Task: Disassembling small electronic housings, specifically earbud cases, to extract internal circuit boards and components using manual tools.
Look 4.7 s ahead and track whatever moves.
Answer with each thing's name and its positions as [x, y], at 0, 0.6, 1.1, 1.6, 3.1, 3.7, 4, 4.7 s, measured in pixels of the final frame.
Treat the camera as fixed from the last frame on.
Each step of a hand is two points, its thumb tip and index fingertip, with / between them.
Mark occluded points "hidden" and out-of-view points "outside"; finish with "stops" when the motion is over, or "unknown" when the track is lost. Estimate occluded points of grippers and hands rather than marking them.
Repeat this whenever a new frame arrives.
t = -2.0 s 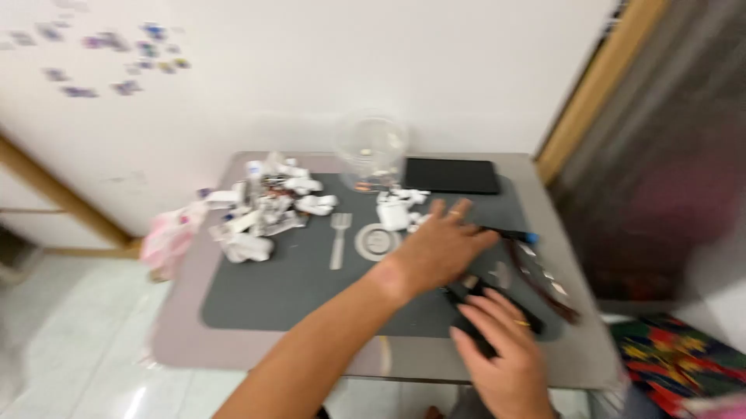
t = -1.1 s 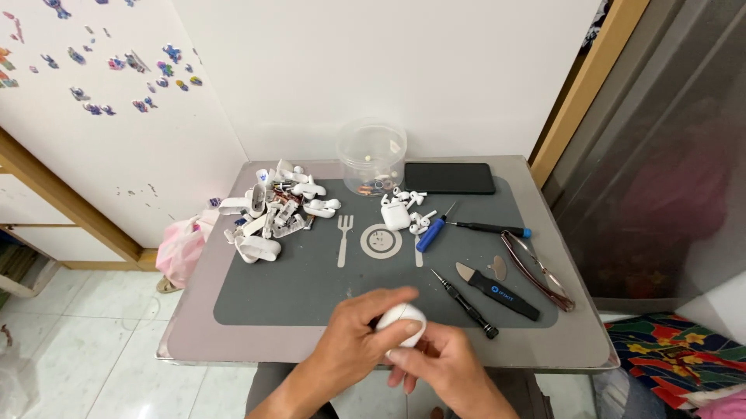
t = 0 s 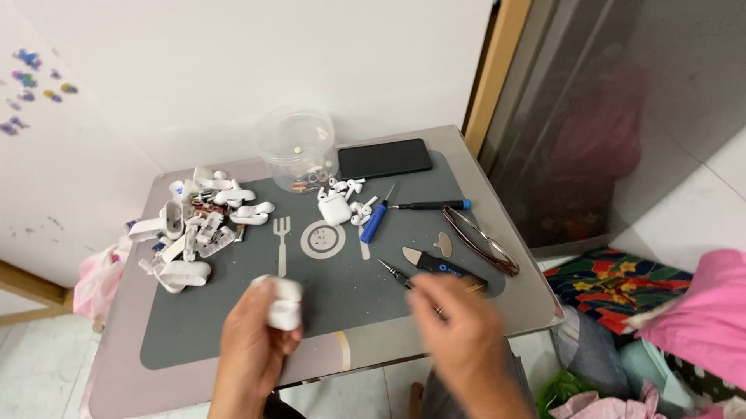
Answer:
white earbud case body with circuit board: [282, 304] [313, 314] [309, 325] [312, 325] [326, 295] stops
white earbud case outer shell: hidden hidden hidden hidden [293, 313] [276, 332] [248, 290] [198, 214]
black-handled pry knife: [443, 268] [432, 247] [343, 356] [345, 354] [357, 302] [384, 289] [374, 300] [450, 263]
left hand: [272, 282]/[285, 288] [286, 283]/[296, 309] [271, 291]/[304, 303] [286, 292]/[309, 301] [273, 285]/[290, 277] [280, 349]/[296, 309] [214, 223]/[220, 193] [337, 315]/[326, 271]
right hand: [415, 297]/[410, 286] [441, 256]/[428, 234] [344, 364]/[351, 379] [347, 362]/[357, 379] [356, 305]/[372, 316] [376, 308]/[386, 273] [368, 311]/[372, 280] [445, 281]/[442, 250]

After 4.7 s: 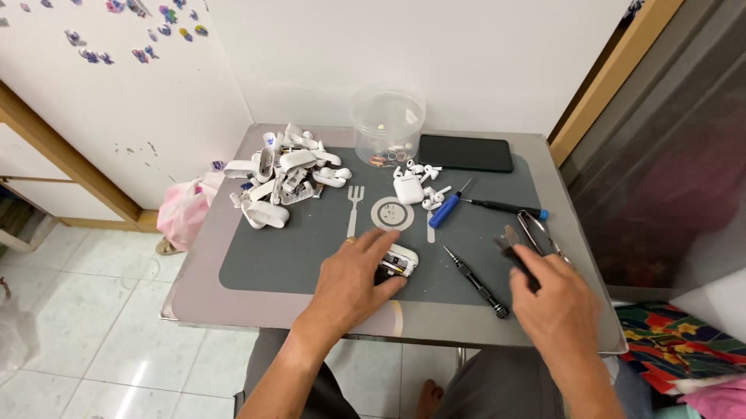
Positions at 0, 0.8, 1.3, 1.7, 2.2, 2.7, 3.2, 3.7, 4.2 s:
white earbud case body with circuit board: [396, 263] [390, 271] [378, 270] [372, 254] [349, 243] stops
white earbud case lid: hidden [406, 262] [392, 265] [416, 246] [388, 267] [389, 277] [384, 271] stops
black-handled pry knife: [519, 261] [512, 273] [512, 273] [512, 273] [512, 273] [504, 248] [418, 300] [413, 318] [415, 319]
left hand: [400, 280]/[399, 237] [373, 268]/[373, 233] [380, 261]/[378, 232] [375, 251]/[375, 233] [383, 253]/[388, 249] [397, 252]/[409, 245] [372, 237]/[398, 237] [363, 237]/[388, 243] [367, 238]/[392, 242]
right hand: [509, 276]/[512, 247] [410, 260]/[393, 270] [393, 274]/[384, 257] [419, 251]/[408, 248] [432, 279]/[437, 265] [516, 260]/[514, 234] [426, 315]/[427, 296] [412, 335]/[419, 312] [415, 336]/[419, 312]

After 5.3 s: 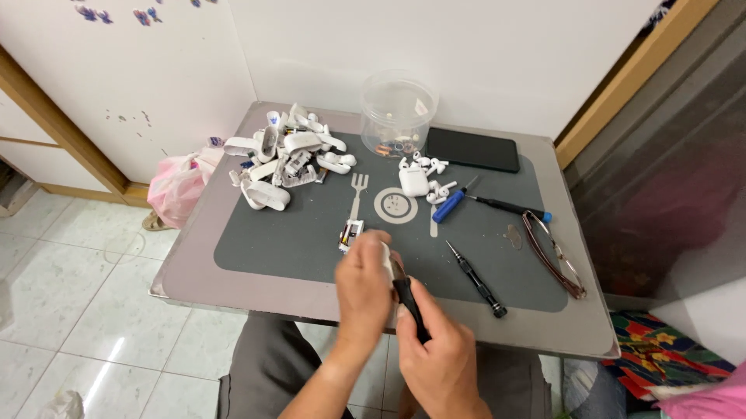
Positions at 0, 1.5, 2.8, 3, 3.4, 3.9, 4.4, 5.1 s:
white earbud case lid: [386, 261] [387, 264] [386, 239] [392, 241] [385, 248] [399, 251] [378, 200] [348, 129]
black-handled pry knife: [408, 303] [420, 305] [460, 264] [448, 254] [410, 250] [440, 246] [482, 257] [458, 252]
left hand: [365, 236]/[388, 243] [397, 225]/[408, 252] [371, 245]/[382, 229] [383, 241]/[387, 228] [389, 252]/[383, 231] [384, 229]/[396, 209] [382, 260]/[394, 260] [327, 170]/[314, 195]
right hand: [406, 314]/[416, 285] [419, 294]/[407, 290] [442, 270]/[439, 264] [417, 261]/[416, 246] [391, 264]/[393, 263] [423, 255]/[430, 239] [458, 256]/[456, 240] [445, 250]/[435, 236]

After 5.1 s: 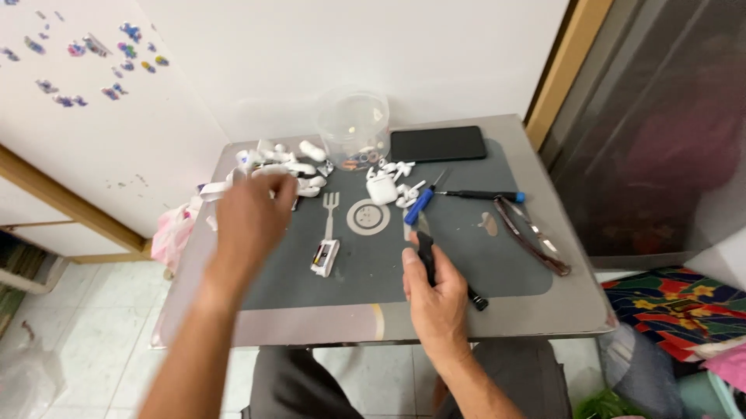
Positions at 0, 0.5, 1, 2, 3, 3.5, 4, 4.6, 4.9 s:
white earbud case body with circuit board: [324, 256] [340, 269] [362, 274] [361, 269] [363, 275] stops
black-handled pry knife: [425, 251] [387, 262] [375, 264] [365, 258] [416, 244] stops
black precision screwdriver: [476, 298] [476, 298] [476, 298] [476, 298] [458, 278] [489, 280] [415, 266] [398, 273] [399, 269]
left hand: [290, 196]/[284, 222] [359, 278]/[345, 258] [365, 289]/[361, 251] [364, 286]/[362, 254] [363, 282]/[367, 269] [362, 282]/[367, 266] [366, 288]/[370, 273] stops
right hand: [413, 252]/[405, 239] [391, 266]/[382, 249] [390, 271]/[385, 259] [390, 270]/[386, 257] [466, 293]/[479, 279] [493, 273]/[496, 276] [429, 264]/[429, 244] [419, 263]/[419, 247] [420, 261]/[418, 246]

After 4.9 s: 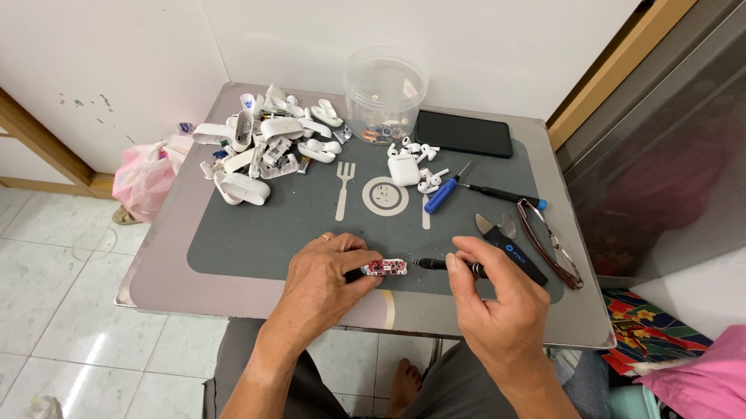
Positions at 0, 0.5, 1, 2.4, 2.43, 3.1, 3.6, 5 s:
black precision screwdriver: [449, 265] [426, 262] [421, 227] [418, 216] [415, 218] [415, 225] [408, 229] [412, 223]
right hand: [456, 257]/[458, 242] [429, 252]/[427, 238] [399, 220]/[403, 203] [396, 218]/[398, 189] [400, 218]/[396, 193] [410, 204]/[411, 218] [401, 207]/[393, 203] [377, 220]/[391, 200]

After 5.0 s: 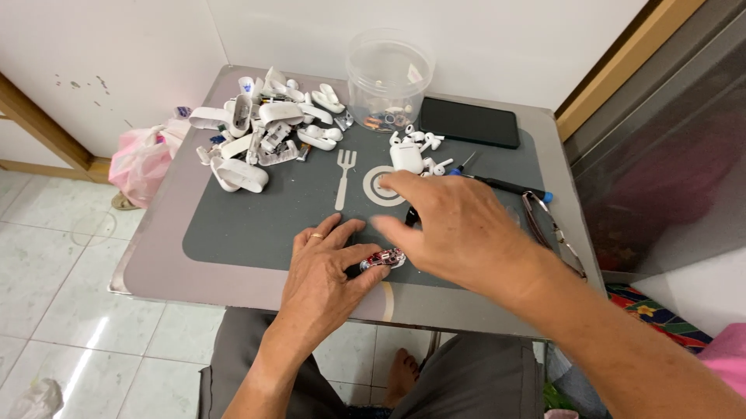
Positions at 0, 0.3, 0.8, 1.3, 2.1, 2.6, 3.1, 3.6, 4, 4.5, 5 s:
white earbud case body with circuit board: [382, 260] [383, 260] [381, 260] [380, 258] [382, 260] [383, 254] [378, 263] [394, 266] stops
black precision screwdriver: [413, 218] [420, 213] [411, 221] [413, 222] [420, 217] [429, 224] [492, 260] [473, 256] [465, 261] [462, 264] [425, 264]
left hand: [381, 267]/[380, 258] [382, 269]/[381, 257] [382, 268]/[382, 257] [381, 269]/[382, 256] [381, 270]/[382, 257] [385, 267]/[382, 247] [381, 263]/[411, 252] [390, 277]/[388, 245] [389, 277]/[392, 258] stops
right hand: [377, 214]/[391, 193] [391, 210]/[404, 177] [418, 226]/[372, 177] [410, 218]/[374, 168] [400, 216]/[393, 178] [432, 226]/[402, 193] [487, 252]/[497, 272] [463, 246]/[459, 209] [452, 253]/[449, 209] [449, 251]/[446, 213] [420, 231]/[415, 211]

